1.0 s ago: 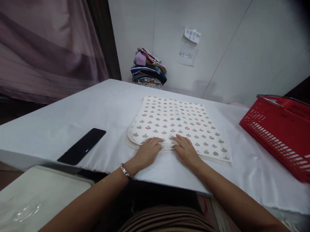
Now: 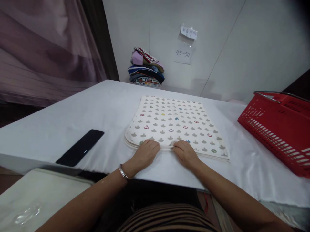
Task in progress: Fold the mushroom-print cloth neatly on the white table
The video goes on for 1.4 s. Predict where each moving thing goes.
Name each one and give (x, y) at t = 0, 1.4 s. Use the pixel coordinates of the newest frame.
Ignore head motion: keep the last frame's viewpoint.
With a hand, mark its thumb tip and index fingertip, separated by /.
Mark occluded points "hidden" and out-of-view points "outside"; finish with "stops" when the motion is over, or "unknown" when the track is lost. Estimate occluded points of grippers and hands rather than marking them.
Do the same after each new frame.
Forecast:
left hand: (158, 150)/(159, 151) (165, 148)/(164, 151)

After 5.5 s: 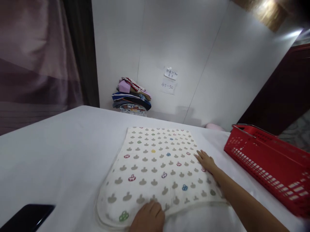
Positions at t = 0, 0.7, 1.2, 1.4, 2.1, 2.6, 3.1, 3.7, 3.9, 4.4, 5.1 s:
cream mushroom-print cloth: (161, 165) (166, 166) (174, 168) (175, 167) (175, 168) (174, 168) (171, 168) (169, 167) (168, 166) (163, 165) (162, 164)
left hand: (157, 214)/(160, 222) (166, 216)/(163, 219) (167, 215)/(167, 212) (173, 213)/(175, 211) (184, 209)/(184, 212) (181, 208)/(184, 211) (182, 209)/(183, 212) (182, 210)/(183, 215) (181, 208)/(183, 212) stops
right hand: (197, 156)/(197, 151) (197, 215)/(188, 202) (189, 205)/(183, 207) (187, 199)/(183, 198) (194, 209)/(189, 208) (193, 204)/(189, 207) (193, 205)/(190, 207) (194, 205)/(194, 211) (192, 204)/(192, 208) (231, 196)/(226, 195) (228, 194)/(232, 201)

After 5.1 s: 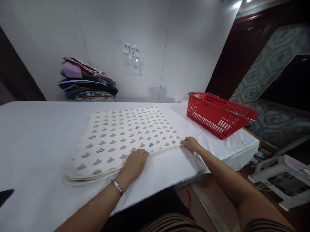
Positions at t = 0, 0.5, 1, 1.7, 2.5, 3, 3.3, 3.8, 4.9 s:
left hand: (143, 157)/(146, 159) (156, 152)/(154, 155) (152, 150)/(156, 151) (160, 148)/(162, 151) (162, 148)/(164, 150) stops
right hand: (182, 141)/(185, 144) (174, 146)/(171, 146) (173, 144)/(170, 145) (173, 144)/(170, 145) (173, 146)/(169, 147) (172, 146)/(170, 148) (172, 147)/(172, 149) (184, 138)/(181, 137) (181, 138)/(185, 142)

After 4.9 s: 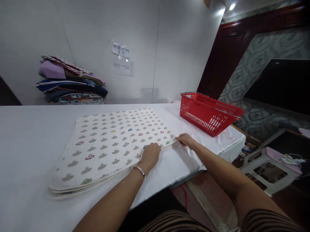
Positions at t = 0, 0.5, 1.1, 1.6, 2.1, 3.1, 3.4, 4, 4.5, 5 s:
cream mushroom-print cloth: (119, 140) (119, 140) (131, 140) (135, 139) (135, 142) (131, 142) stops
left hand: (159, 150)/(159, 152) (158, 150)/(158, 153) (162, 154)/(163, 154) (148, 162)/(147, 164) (112, 179)/(113, 180) (52, 194)/(59, 198) (62, 182)/(65, 197) (47, 197)/(56, 197) (48, 193)/(55, 192) (49, 190)/(56, 194)
right hand: (175, 139)/(179, 142) (173, 144)/(179, 146) (179, 143)/(181, 145) (179, 143)/(178, 139) (134, 168)/(131, 168) (83, 184)/(80, 191) (81, 187)/(81, 191) (62, 188)/(62, 187) (64, 188)/(64, 187) (59, 198)/(57, 203)

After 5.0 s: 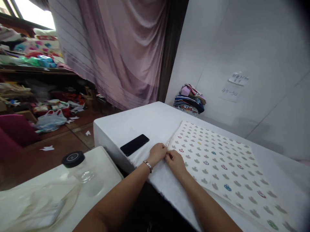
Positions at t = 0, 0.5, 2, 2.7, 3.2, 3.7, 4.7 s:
cream mushroom-print cloth: (219, 162) (219, 162) (201, 146) (202, 148) (204, 150) (203, 148) (199, 147)
left hand: (165, 148)/(165, 152) (165, 150)/(165, 150) (176, 137)/(177, 139) (173, 135)/(174, 136) (176, 134)/(176, 135) (174, 132)/(174, 133) (175, 132)/(175, 132)
right hand: (167, 156)/(165, 157) (172, 156)/(169, 161) (178, 132)/(180, 134) (181, 134)/(181, 133) (181, 134)/(180, 133) (178, 133)/(178, 132) (181, 128)/(181, 129)

